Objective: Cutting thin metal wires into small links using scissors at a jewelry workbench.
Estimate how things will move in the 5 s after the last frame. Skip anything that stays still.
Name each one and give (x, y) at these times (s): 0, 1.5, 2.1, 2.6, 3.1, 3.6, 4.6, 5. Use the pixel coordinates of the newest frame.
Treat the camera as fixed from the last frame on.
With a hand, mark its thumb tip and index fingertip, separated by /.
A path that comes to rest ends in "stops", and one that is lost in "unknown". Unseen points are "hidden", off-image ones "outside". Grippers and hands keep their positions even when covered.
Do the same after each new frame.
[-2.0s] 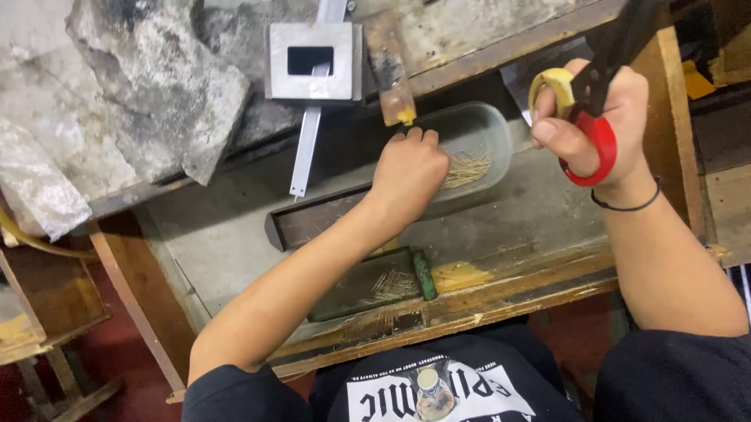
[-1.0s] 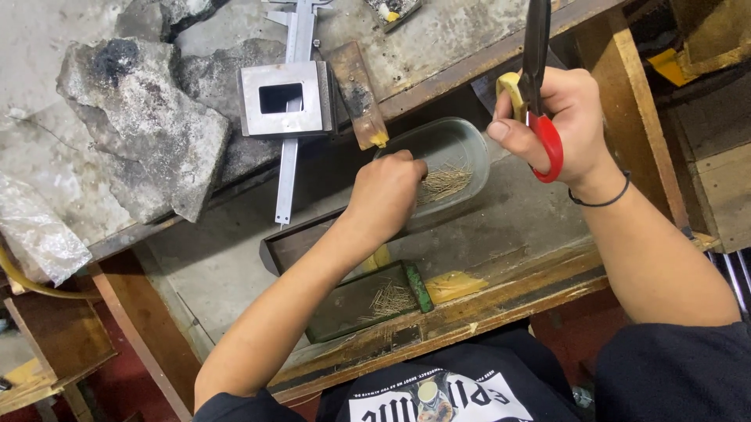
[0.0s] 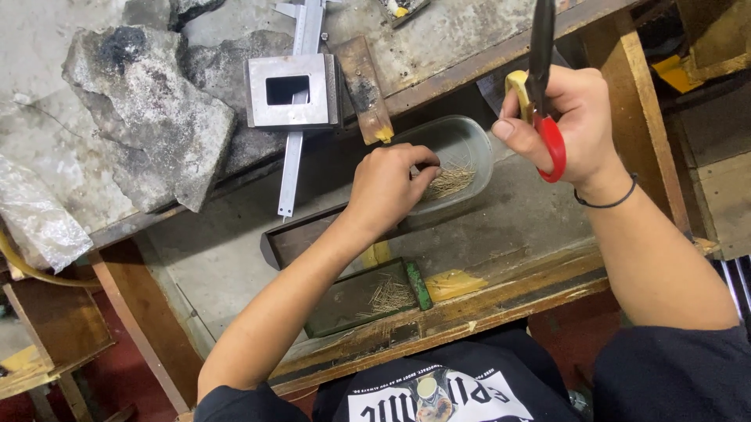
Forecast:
scissors with red and yellow handles: (537, 94) (438, 210) (432, 207) (344, 230) (325, 208) (345, 192) (368, 200) (368, 200)
small bunch of thin metal wires: hidden (422, 173) (398, 196) (316, 254) (295, 247) (303, 236) (292, 222) (292, 222)
left hand: (436, 170)/(437, 167) (429, 172)/(428, 165) (397, 201)/(394, 189) (318, 264)/(321, 256) (299, 253)/(299, 256) (303, 243)/(302, 249) (293, 229)/(290, 236) (294, 228)/(291, 235)
right hand: (494, 120)/(504, 122) (401, 192)/(431, 181) (392, 209)/(418, 195) (321, 255)/(331, 237) (299, 240)/(311, 225) (319, 225)/(330, 213) (343, 223)/(356, 213) (344, 224)/(357, 214)

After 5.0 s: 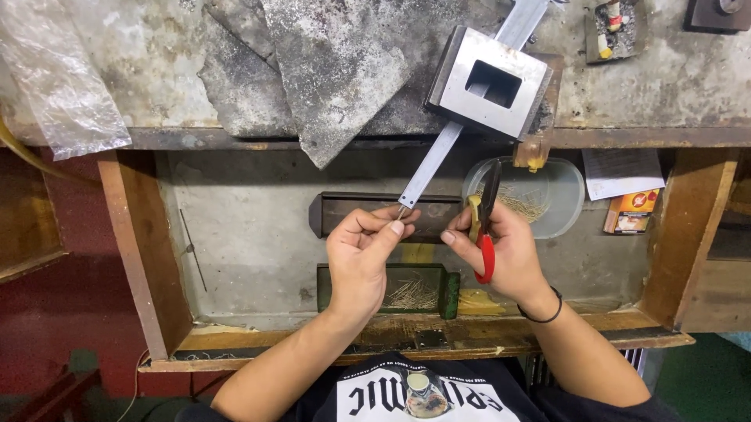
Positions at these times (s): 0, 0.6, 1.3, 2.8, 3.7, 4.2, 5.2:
scissors with red and yellow handles: (483, 223) (484, 224) (484, 229) (474, 249) (469, 243) (464, 242) (457, 262)
small bunch of thin metal wires: (400, 216) (401, 216) (401, 217) (401, 216) (399, 215) (399, 215) (400, 235)
left hand: (401, 224)/(393, 229) (403, 223)/(396, 226) (402, 226)/(395, 228) (402, 223)/(396, 226) (400, 223)/(394, 225) (399, 223)/(391, 224) (401, 241)/(392, 245)
right hand: (446, 235)/(462, 230) (447, 236)/(463, 229) (450, 237)/(464, 230) (477, 277)/(485, 257) (471, 275)/(484, 258) (458, 270)/(471, 257) (453, 287)/(479, 283)

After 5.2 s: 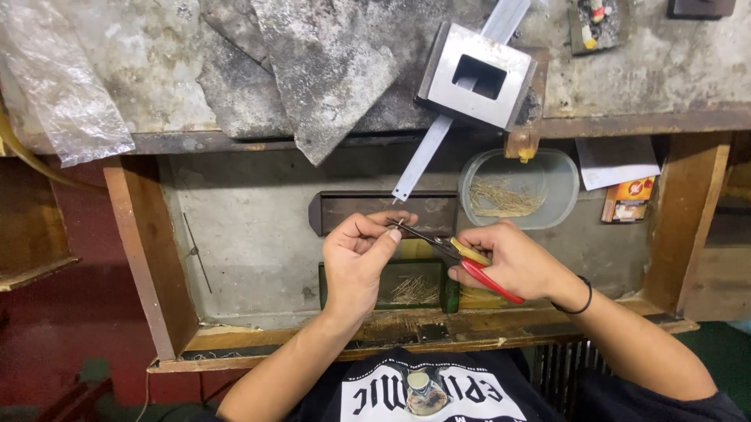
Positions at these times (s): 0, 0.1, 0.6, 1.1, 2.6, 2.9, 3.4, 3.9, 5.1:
scissors with red and yellow handles: (455, 252) (453, 258) (445, 263) (458, 260) (558, 185) (609, 204) (623, 202) (631, 200) (597, 209)
left hand: (399, 232)/(390, 236) (400, 239)/(391, 243) (397, 247)/(390, 251) (390, 259)/(387, 258) outside (535, 280)/(538, 269) (487, 186)/(492, 191) (491, 186)/(505, 185) (537, 198)/(549, 190)
right hand: (452, 277)/(478, 272) (453, 279)/(477, 277) (446, 283)/(466, 283) (465, 285)/(480, 276) (537, 207)/(549, 200) (577, 219)/(591, 215) (602, 221)/(643, 224) (606, 219)/(641, 224) (575, 213)/(609, 204)

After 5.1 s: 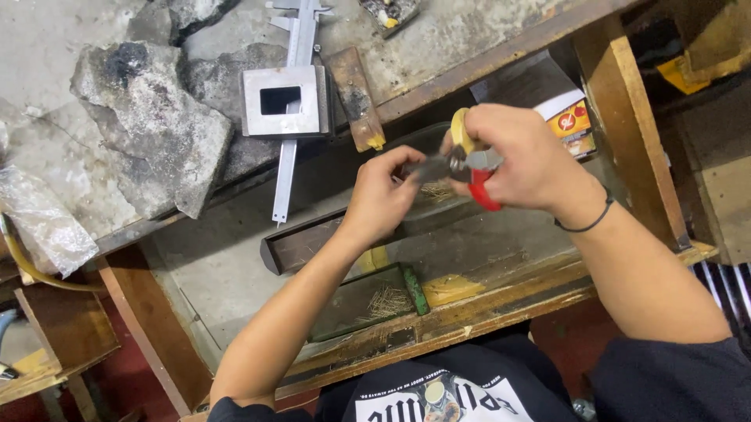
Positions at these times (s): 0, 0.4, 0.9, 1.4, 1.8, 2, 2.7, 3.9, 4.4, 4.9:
scissors with red and yellow handles: (460, 166) (410, 241) (344, 300) (327, 293) (320, 295) (322, 291) (320, 292) (347, 244) (358, 225) (357, 226)
small bunch of thin metal wires: hidden (381, 213) (322, 260) (301, 261) (304, 261) (306, 262) (309, 262) (321, 264) (324, 266) (327, 257)
left hand: (419, 176)/(429, 165) (383, 220)/(375, 198) (326, 264)/(319, 241) (303, 266)/(295, 242) (308, 263)/(300, 237) (310, 264)/(300, 237) (313, 264)/(303, 238) (323, 272)/(325, 268) (321, 272)/(324, 271) (328, 264)/(327, 263)
right hand: (445, 178)/(464, 158) (379, 240)/(404, 227) (313, 291)/(331, 284) (301, 279)/(313, 279) (297, 280)/(305, 277) (300, 278)/(309, 274) (300, 277)/(308, 274) (325, 263)/(335, 251) (329, 249)/(341, 241) (328, 248)/(341, 239)

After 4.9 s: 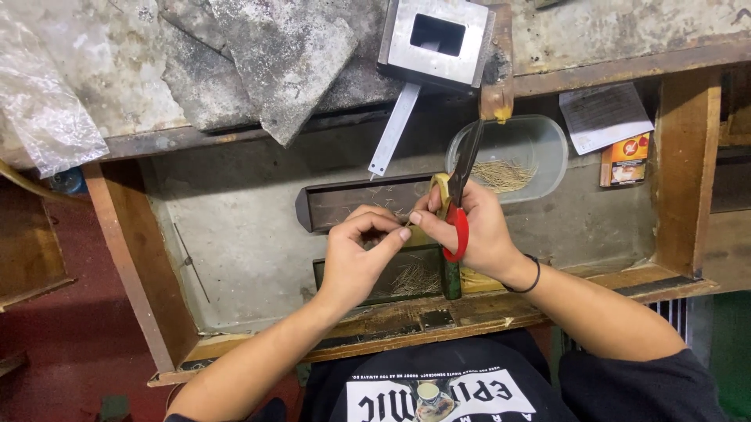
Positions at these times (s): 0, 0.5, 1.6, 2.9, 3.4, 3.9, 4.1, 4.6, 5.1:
scissors with red and yellow handles: (453, 199) (448, 196) (471, 188) (471, 190) (443, 209) (454, 217) stops
small bunch of thin metal wires: (407, 225) (401, 225) (378, 189) stops
left hand: (407, 232)/(404, 231) (400, 232)/(397, 236) (378, 200)/(369, 207) (378, 195)/(370, 201) (377, 194)/(369, 200) (378, 201)/(370, 205) (378, 202)/(370, 206) (377, 201)/(369, 203) (377, 201)/(365, 209)
right hand: (411, 215)/(430, 209) (405, 216)/(424, 208) (430, 193)/(448, 191) (429, 197)/(446, 192) (448, 223)/(461, 212) (472, 239)/(484, 226) (473, 237)/(483, 225) (474, 238)/(482, 227) (459, 237)/(490, 229)

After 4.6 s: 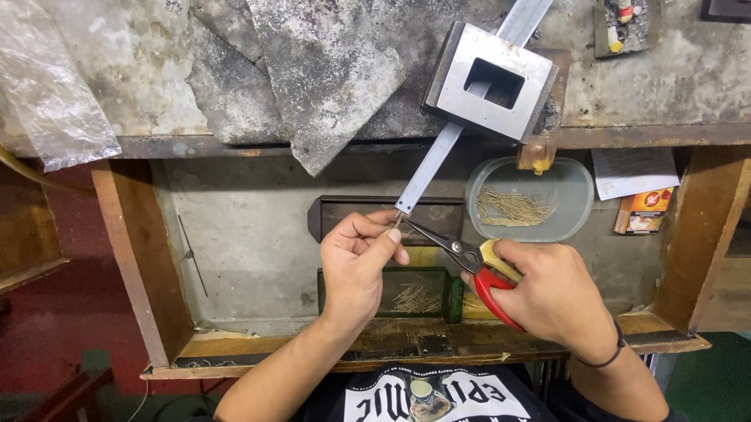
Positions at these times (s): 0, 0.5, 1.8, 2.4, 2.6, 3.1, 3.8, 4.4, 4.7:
scissors with red and yellow handles: (468, 257) (467, 258) (466, 257) (485, 257) (483, 258) (471, 254) (463, 253) (457, 265) (451, 283)
small bunch of thin metal wires: (398, 223) (397, 224) (397, 222) (396, 221) (397, 221) (397, 222) (396, 224) (397, 238) (395, 257)
left hand: (395, 233)/(387, 235) (395, 233)/(382, 241) (395, 232)/(384, 238) (396, 231)/(386, 235) (396, 231)/(388, 233) (397, 231)/(389, 235) (395, 233)/(387, 236) (397, 243)/(389, 246) (396, 264)/(383, 269)
right hand: (487, 281)/(496, 271) (472, 277)/(504, 275) (474, 277)/(500, 272) (482, 287)/(506, 276) (477, 287)/(496, 276) (465, 285)/(485, 273) (449, 280)/(472, 271) (450, 291)/(480, 291) (449, 304)/(475, 304)

